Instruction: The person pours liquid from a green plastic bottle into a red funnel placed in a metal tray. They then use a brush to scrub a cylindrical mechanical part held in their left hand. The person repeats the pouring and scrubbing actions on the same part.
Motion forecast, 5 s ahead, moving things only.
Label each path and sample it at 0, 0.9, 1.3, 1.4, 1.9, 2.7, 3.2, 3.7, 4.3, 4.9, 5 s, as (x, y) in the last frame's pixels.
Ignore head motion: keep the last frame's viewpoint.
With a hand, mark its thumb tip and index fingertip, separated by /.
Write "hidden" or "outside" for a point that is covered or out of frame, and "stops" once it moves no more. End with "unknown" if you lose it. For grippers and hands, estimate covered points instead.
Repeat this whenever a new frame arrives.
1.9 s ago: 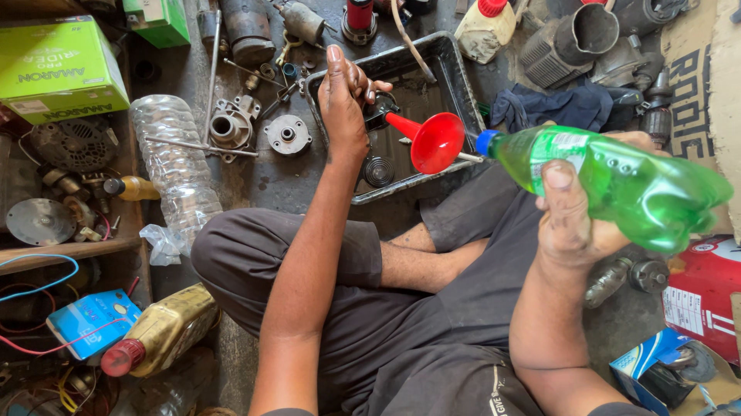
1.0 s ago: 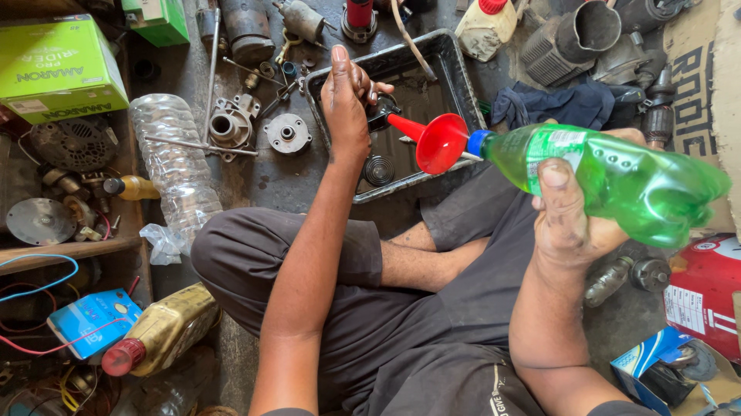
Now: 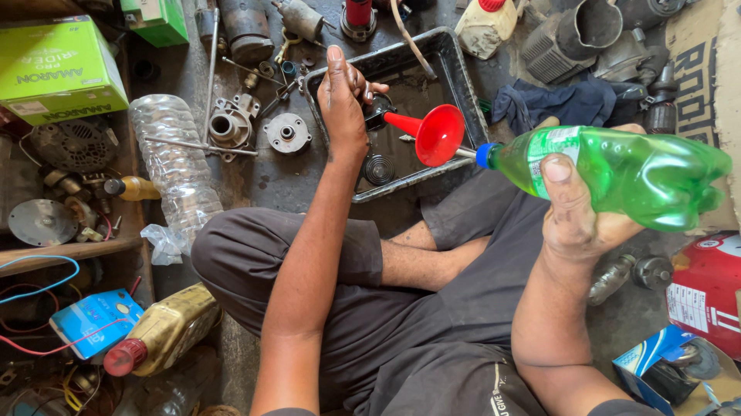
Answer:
green plastic bottle with blue cap: (608, 171) (571, 95) (590, 94) (586, 94) (519, 120) (526, 128) (540, 134) (533, 134) (525, 137) stops
red funnel-shaped horn with metal cap: (406, 124) (400, 52) (401, 44) (398, 52) (400, 89) (427, 101) (445, 78) (443, 136) (432, 118) stops
left hand: (328, 54)/(348, 88) (374, 82)/(362, 79) (361, 60)/(384, 63) (350, 56)/(383, 69) (427, 109)/(411, 85) (421, 95)/(431, 101) (434, 109)/(437, 97) (418, 89)/(425, 121) (387, 78)/(405, 88) (390, 83)/(405, 90) (391, 84)/(406, 90)
right hand: (558, 156)/(649, 135) (600, 83)/(555, 85) (579, 91)/(567, 74) (563, 107)/(582, 71) (488, 115)/(512, 89) (494, 120)/(522, 96) (505, 127)/(536, 104) (499, 128)/(528, 101) (490, 131)/(514, 109) stops

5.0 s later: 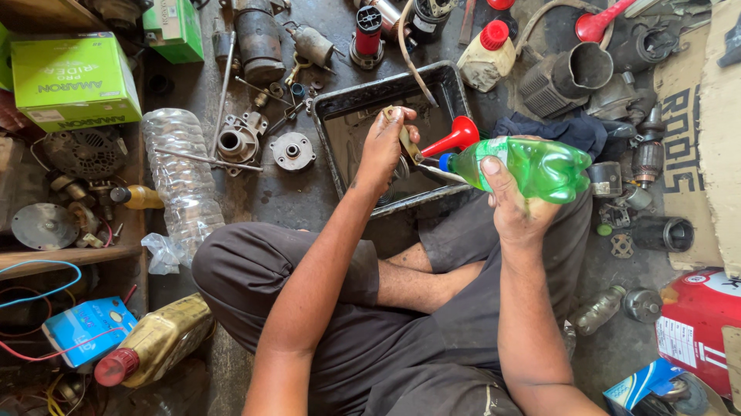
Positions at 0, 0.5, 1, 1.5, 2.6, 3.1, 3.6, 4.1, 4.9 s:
green plastic bottle with blue cap: (521, 168) (517, 165) (508, 162) (516, 165) (538, 156) (533, 138) (511, 149) (511, 154) (515, 156)
red funnel-shaped horn with metal cap: (439, 146) (437, 149) (434, 158) (405, 183) (411, 156) (422, 138) (412, 152) stops
left hand: (398, 110)/(412, 117) (404, 113)/(420, 116) (415, 115)/(428, 117) (415, 112)/(416, 124) (421, 145)/(400, 127) (412, 114)/(397, 94) (415, 125)/(404, 104) (428, 122)/(419, 128) (439, 126)/(430, 127)
right hand: (490, 159)/(511, 143) (485, 159)/(505, 146) (478, 157)/(498, 142) (483, 160)/(506, 144) (508, 150)/(528, 128) (510, 149)/(527, 116) (484, 144)/(496, 138) (486, 153)/(510, 137) (489, 153)/(518, 138)

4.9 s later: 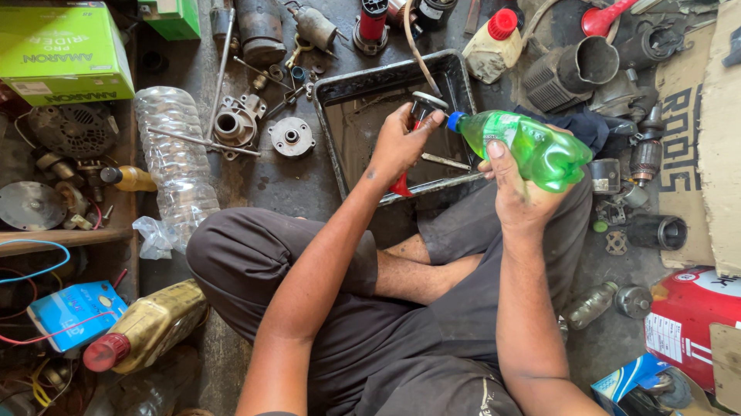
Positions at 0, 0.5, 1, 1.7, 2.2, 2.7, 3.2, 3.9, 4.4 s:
green plastic bottle with blue cap: (523, 146) (529, 144) (523, 144) (525, 144) (525, 145) (525, 145) (520, 147) (516, 150) (508, 147)
red funnel-shaped horn with metal cap: (412, 144) (407, 147) (417, 148) (407, 142) (406, 136) (406, 140) (412, 152) (397, 139) (388, 140)
left hand: (443, 114)/(434, 116) (435, 114)/(426, 115) (438, 120)/(430, 131) (435, 112)/(431, 120) (425, 106)/(424, 99) (422, 103)/(430, 109) (434, 114)/(428, 102) (429, 116)/(411, 105) (431, 142)/(420, 107)
right hand: (497, 142)/(526, 127) (501, 140)/(519, 128) (497, 139)/(510, 132) (499, 141)/(522, 129) (497, 141)/(518, 130) (497, 140)/(522, 131) (494, 143)/(523, 127) (486, 146)/(518, 133) (480, 144)/(502, 132)

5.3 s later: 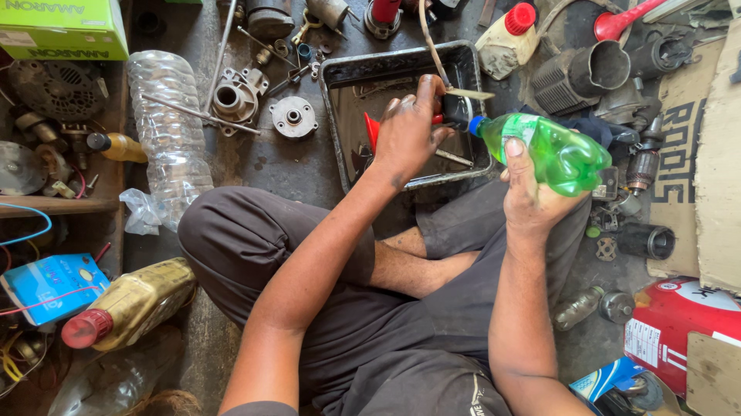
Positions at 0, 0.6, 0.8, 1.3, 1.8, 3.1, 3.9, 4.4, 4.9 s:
green plastic bottle with blue cap: (544, 150) (542, 151) (534, 154) (545, 152) (549, 149) (553, 148) (559, 153) (590, 138) (569, 135)
red funnel-shaped horn with metal cap: (415, 122) (434, 111) (430, 111) (434, 110) (441, 109) (430, 109) (425, 109) (426, 128) (416, 119)
left hand: (451, 132)/(438, 93) (441, 86)/(437, 74) (435, 81)/(451, 95) (441, 85)/(449, 86) (443, 90)/(449, 86) (434, 111)/(445, 87) (429, 117)/(435, 85) (455, 128)/(439, 68) (455, 137)/(447, 70)
right hand: (516, 142)/(549, 130) (513, 147)/(539, 132) (508, 151)/(529, 138) (520, 150)/(553, 133) (520, 147)/(541, 136) (525, 143)/(547, 133) (529, 146)/(549, 142) (580, 136)/(572, 120) (549, 133)/(567, 112)

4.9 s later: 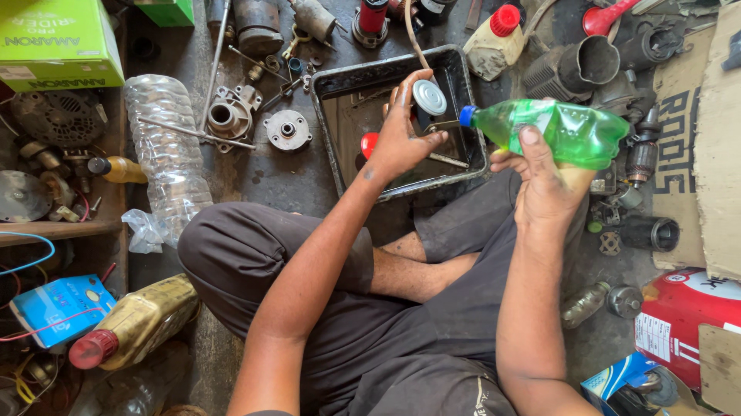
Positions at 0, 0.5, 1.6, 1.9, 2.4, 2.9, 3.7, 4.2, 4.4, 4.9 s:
green plastic bottle with blue cap: (549, 129) (539, 136) (562, 144) (559, 143) (552, 143) (549, 143) (517, 150) (517, 152) stops
red funnel-shaped horn with metal cap: (402, 124) (419, 117) (430, 135) (428, 144) (429, 139) (428, 136) (396, 110) (394, 110) (393, 108) (388, 104)
left hand: (442, 138)/(428, 74) (450, 139)/(431, 71) (397, 88)/(426, 82) (401, 94)/(431, 88) (403, 84)/(427, 91) (396, 79)/(425, 88) (388, 69)/(377, 75) (397, 81)/(389, 75) (394, 80)/(388, 75) (382, 74)/(388, 72)
right hand: (529, 129)/(546, 106) (513, 131)/(529, 117) (538, 138)/(558, 124) (534, 137)/(554, 125) (525, 136)/(541, 127) (520, 138)/(535, 127) (489, 148)/(502, 139) (489, 150)/(503, 139) (489, 150)/(505, 137) (484, 156)/(505, 135)

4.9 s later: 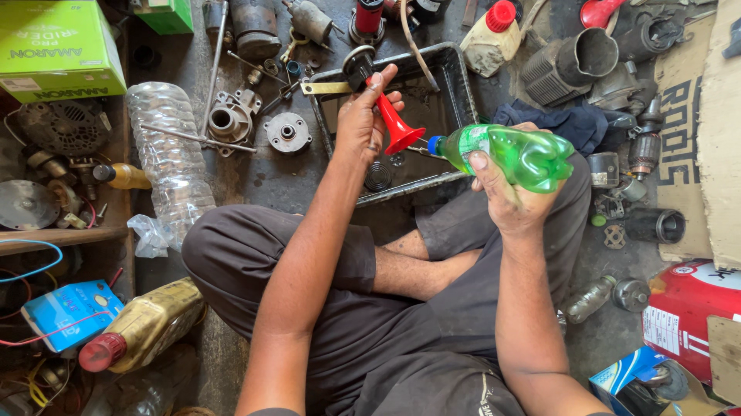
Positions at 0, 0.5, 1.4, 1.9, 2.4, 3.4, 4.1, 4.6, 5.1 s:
green plastic bottle with blue cap: (506, 154) (507, 152) (524, 156) (510, 162) (492, 167) (542, 127) (430, 199) (427, 196) (533, 110)
red funnel-shaped horn with metal cap: (384, 106) (382, 106) (388, 107) (392, 109) (386, 105) (378, 97) (324, 63) (327, 73) (327, 73)
left hand: (377, 77)/(383, 74) (371, 74)/(381, 73) (373, 84)/(396, 90) (378, 85)/(399, 92) (370, 83)/(393, 87) (379, 101)/(376, 90) (318, 62)/(314, 47) (305, 102)/(303, 83) (358, 193)/(355, 172)
right hand: (477, 155)/(498, 133) (477, 150)/(497, 134) (495, 153)/(519, 140) (480, 160)/(503, 139) (460, 166)/(474, 151) (557, 117)/(534, 122) (445, 192)/(425, 195) (438, 188)/(417, 191) (537, 110)/(518, 111)

